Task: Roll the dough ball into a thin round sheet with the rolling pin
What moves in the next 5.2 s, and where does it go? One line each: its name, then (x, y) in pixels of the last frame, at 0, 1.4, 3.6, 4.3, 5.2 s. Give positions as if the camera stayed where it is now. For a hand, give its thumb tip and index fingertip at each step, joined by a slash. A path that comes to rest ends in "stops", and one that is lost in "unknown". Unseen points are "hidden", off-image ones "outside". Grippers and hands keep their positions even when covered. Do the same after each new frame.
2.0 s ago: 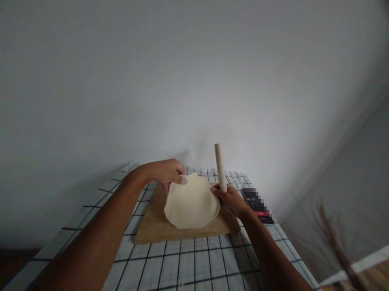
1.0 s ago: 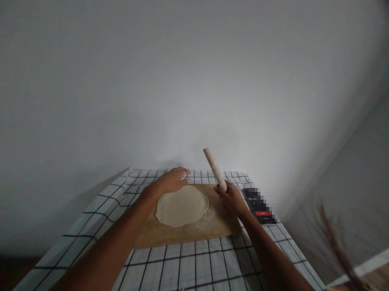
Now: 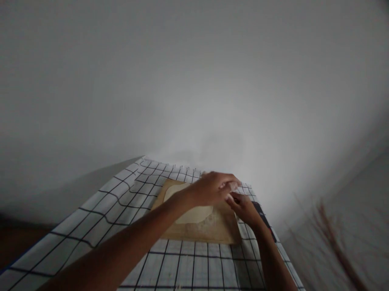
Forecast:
wooden rolling pin: (230, 192) (211, 212) (212, 209) (216, 217) (191, 201)
left hand: (234, 185)/(242, 188) (209, 225)/(209, 206) (201, 218)/(210, 209) (214, 244)/(218, 218) (173, 198)/(180, 187)
right hand: (226, 200)/(229, 208) (224, 203)/(219, 200) (226, 200)/(222, 198) (228, 201)/(223, 198) (208, 202)/(205, 197)

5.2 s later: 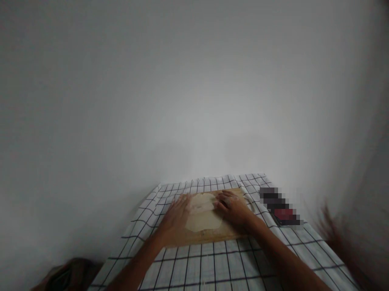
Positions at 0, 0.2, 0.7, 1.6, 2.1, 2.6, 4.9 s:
wooden rolling pin: (204, 208) (207, 204) (206, 216) (206, 212) (209, 221) (209, 220) (211, 201)
left hand: (188, 210)/(192, 199) (192, 195)/(194, 190) (187, 246)/(195, 223) (189, 215)/(194, 202) (190, 239)/(195, 219) (193, 224)/(199, 207) (200, 183)/(200, 191)
right hand: (217, 203)/(215, 200) (220, 199)/(218, 200) (221, 198)/(219, 201) (221, 199)/(220, 202) (223, 207)/(218, 201) (223, 212)/(217, 207) (219, 207)/(218, 198)

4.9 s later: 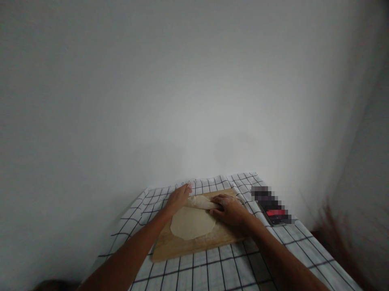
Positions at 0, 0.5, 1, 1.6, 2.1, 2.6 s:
wooden rolling pin: (202, 205) (206, 201) (209, 197) (208, 202) (207, 202) (208, 196)
left hand: (190, 186)/(191, 193) (200, 181)/(195, 190) (201, 182)/(197, 183) (196, 191)/(196, 189) unknown
right hand: (212, 211)/(210, 201) (213, 207)/(212, 204) (221, 195)/(217, 193) (217, 204)/(218, 201) (217, 206)/(216, 199) (220, 198)/(223, 199)

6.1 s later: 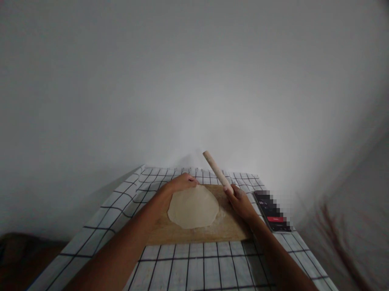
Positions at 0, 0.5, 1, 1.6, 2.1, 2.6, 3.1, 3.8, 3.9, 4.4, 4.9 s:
wooden rolling pin: (221, 177) (221, 176) (220, 175) (214, 187) (214, 191) (219, 188) (217, 188) (215, 197) (213, 199) (216, 190) (216, 191)
right hand: (226, 187)/(228, 195) (226, 188)/(229, 196) (226, 188)/(228, 196) (224, 193)/(223, 191) (225, 196)/(225, 196) (229, 192)/(227, 187) (229, 191)/(227, 187) (227, 202)/(224, 201) (226, 206)/(224, 206) (231, 188)/(228, 189) (232, 190)/(229, 189)

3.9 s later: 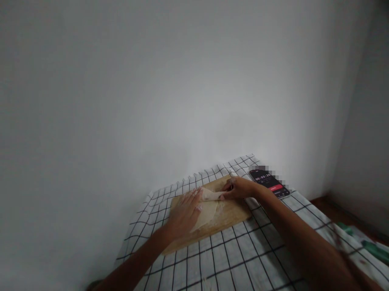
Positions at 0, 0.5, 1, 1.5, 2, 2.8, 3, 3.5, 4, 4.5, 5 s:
wooden rolling pin: (211, 196) (215, 186) (216, 187) (217, 193) (218, 195) (218, 191) (221, 187) (221, 185) (221, 191) (222, 191) (221, 184)
left hand: (199, 206)/(203, 192) (206, 182)/(208, 177) (206, 185)/(206, 181) (207, 215)/(208, 194) (203, 214)/(211, 201) (209, 183)/(211, 176) (213, 177)/(217, 176) (211, 179)/(214, 176) (212, 204)/(212, 189) (212, 200)/(213, 188) (214, 176)/(214, 177)
right hand: (222, 198)/(224, 198) (225, 179)/(225, 180) (228, 180)/(227, 180) (231, 186)/(228, 183) (231, 184)/(227, 179) (231, 181)/(228, 177) (234, 175)/(233, 175) (233, 176)/(233, 176) stops

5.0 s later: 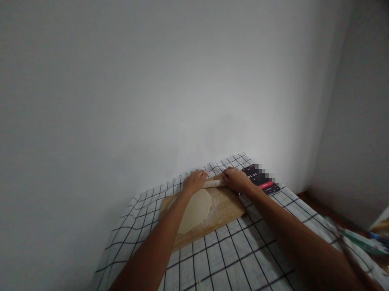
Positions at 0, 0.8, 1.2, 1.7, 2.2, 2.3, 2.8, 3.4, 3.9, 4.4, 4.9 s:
wooden rolling pin: (213, 184) (213, 185) (209, 186) (194, 199) (201, 202) (200, 202) (201, 201) (202, 211) (198, 198) (199, 199) (195, 212)
left hand: (206, 175)/(206, 176) (200, 173)/(200, 177) (193, 177)/(196, 184) (176, 201)/(183, 193) (183, 202)/(189, 195) (182, 202)/(187, 193) (182, 202)/(187, 196) (186, 208)/(190, 203) (180, 200)/(184, 195) (179, 201)/(183, 193) (178, 203)/(182, 192)
right hand: (223, 175)/(225, 178) (217, 188)/(225, 185) (216, 190)/(221, 183) (207, 189)/(212, 192) (211, 183)/(213, 186) (212, 183)/(212, 182) (210, 181)/(207, 181) (217, 211)/(212, 198) (205, 179)/(204, 178) (209, 185)/(206, 185) (215, 224)/(208, 205)

